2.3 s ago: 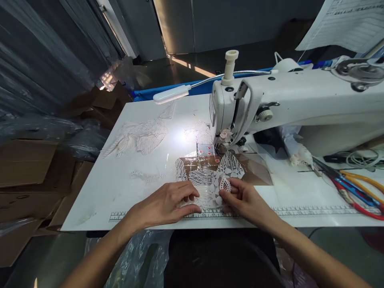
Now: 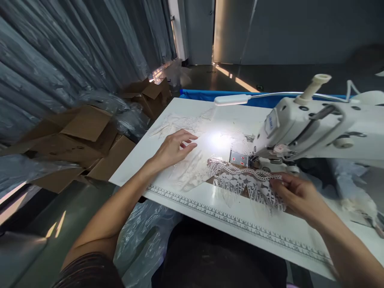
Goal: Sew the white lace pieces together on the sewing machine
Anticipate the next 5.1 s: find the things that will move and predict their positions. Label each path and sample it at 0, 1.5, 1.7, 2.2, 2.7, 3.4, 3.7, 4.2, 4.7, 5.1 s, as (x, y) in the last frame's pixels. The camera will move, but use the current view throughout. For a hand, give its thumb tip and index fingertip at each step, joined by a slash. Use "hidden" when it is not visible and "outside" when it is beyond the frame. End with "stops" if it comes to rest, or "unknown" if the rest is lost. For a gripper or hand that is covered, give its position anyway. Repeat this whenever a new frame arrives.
white lace piece: (247, 184) (237, 173) (243, 173) (245, 184) (243, 180) (248, 212) (247, 185) (253, 179) (236, 179) (236, 176)
left hand: (197, 147)/(199, 143) (236, 159)/(242, 153) (236, 170)/(250, 162) (236, 190)/(225, 181) (231, 171)/(231, 165) (247, 204)/(263, 194) (240, 174)/(236, 166) (245, 192)/(246, 176) (236, 177)/(234, 163) (236, 174)/(232, 159)
right hand: (266, 181)/(267, 188) (227, 194)/(235, 182) (242, 190)/(237, 187) (257, 178)/(254, 177) (263, 172)/(262, 173) (251, 211)/(246, 212) (260, 176)/(263, 179) (261, 179)/(266, 181) (255, 181)/(246, 172) (256, 179)/(247, 168)

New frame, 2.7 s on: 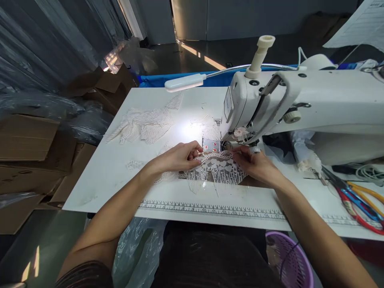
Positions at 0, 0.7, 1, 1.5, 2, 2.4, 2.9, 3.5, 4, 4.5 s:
white lace piece: (216, 170) (219, 206) (220, 173) (225, 166) (210, 169) (210, 166) stops
left hand: (203, 163)/(203, 156) (217, 197)/(232, 183) (212, 165)/(208, 156) (218, 181)/(219, 165) (209, 169)/(207, 153) (208, 165)/(204, 149) (208, 164)/(204, 151) (207, 164)/(205, 151) (207, 159)/(204, 149) (204, 157)/(203, 148)
right hand: (233, 156)/(233, 157) (222, 203)/(218, 205) (231, 161)/(235, 163) (233, 164)/(238, 164) (227, 167)/(219, 159) (228, 165)/(220, 155) (226, 167)/(218, 159) (230, 176)/(217, 169) (229, 176)/(217, 168) (228, 164)/(218, 153)

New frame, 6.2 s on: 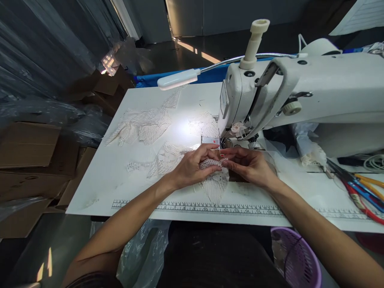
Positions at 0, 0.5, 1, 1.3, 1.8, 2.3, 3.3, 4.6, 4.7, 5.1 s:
white lace piece: (215, 179) (216, 180) (217, 180) (216, 179) (216, 180) (213, 167) stops
left hand: (221, 171)/(221, 149) (222, 170)/(220, 150) (221, 167)/(220, 151) (221, 168)/(218, 151) (223, 166)/(218, 151) (217, 151)/(219, 141) (217, 157)/(219, 148) stops
right hand: (224, 165)/(219, 154) (224, 164)/(220, 154) (224, 164)/(220, 154) (223, 164)/(220, 154) (225, 162)/(219, 154) (232, 175)/(219, 168) (231, 161)/(221, 153) (231, 165)/(219, 156) stops

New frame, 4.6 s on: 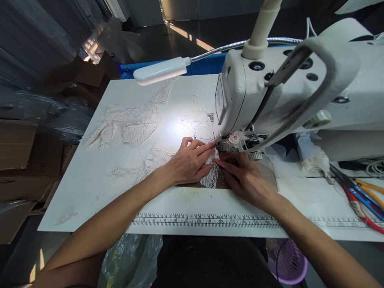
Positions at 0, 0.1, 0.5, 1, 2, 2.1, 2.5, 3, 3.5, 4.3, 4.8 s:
white lace piece: (209, 171) (210, 172) (209, 171) (210, 171) (209, 163) (211, 163) (206, 167) (212, 160) (211, 159) (208, 152) (208, 149)
left hand: (211, 165)/(216, 154) (211, 165)/(216, 154) (211, 166)/(216, 154) (212, 167)/(216, 154) (208, 178)/(211, 171) (206, 177)/(209, 174) (209, 156)/(211, 154) (212, 171)/(214, 171) (212, 172)/(216, 170) (215, 174)/(213, 175) (216, 172)/(214, 170)
right hand: (227, 173)/(214, 162) (227, 172)/(214, 163) (226, 175)/(214, 162) (226, 175)/(214, 164) (239, 170)/(228, 160) (236, 176)/(224, 164) (224, 191)/(213, 179) (238, 166)/(226, 165) (233, 162)/(221, 153) (226, 169)/(217, 160) (227, 166)/(218, 157)

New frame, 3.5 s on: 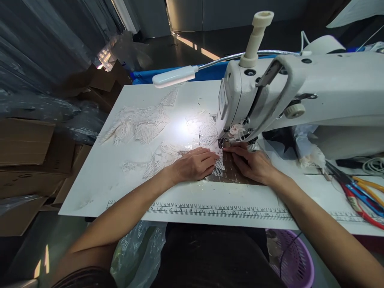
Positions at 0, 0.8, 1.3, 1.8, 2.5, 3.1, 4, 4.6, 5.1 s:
white lace piece: (214, 154) (210, 148) (210, 145) (211, 144) (215, 146) (213, 147) (208, 140) (206, 136) (205, 132)
left hand: (215, 166)/(218, 164) (218, 168)/(215, 169) (218, 166)/(217, 164) (218, 165)/(219, 165) (218, 163)/(216, 164) (219, 167)/(217, 169) (218, 169)/(219, 165) (218, 167)/(219, 158) (218, 166)/(218, 151)
right hand: (234, 157)/(223, 149) (228, 164)/(219, 156) (228, 161)/(220, 153) (241, 155)/(232, 149) (240, 156)/(230, 153) (233, 165)/(221, 156) (231, 163)/(219, 155) (229, 160)/(219, 151) (228, 161)/(219, 151)

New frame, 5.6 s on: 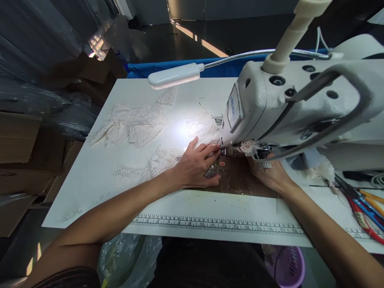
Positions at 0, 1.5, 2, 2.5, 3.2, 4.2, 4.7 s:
white lace piece: (156, 165) (179, 174) (203, 189) (203, 186) (203, 181) (226, 180) (205, 175)
left hand: (220, 176)/(222, 155) (184, 192)/(179, 190) (199, 196)/(194, 180) (191, 184)/(191, 188) (178, 203)/(182, 180) (213, 191)/(218, 179) (208, 183)/(202, 158)

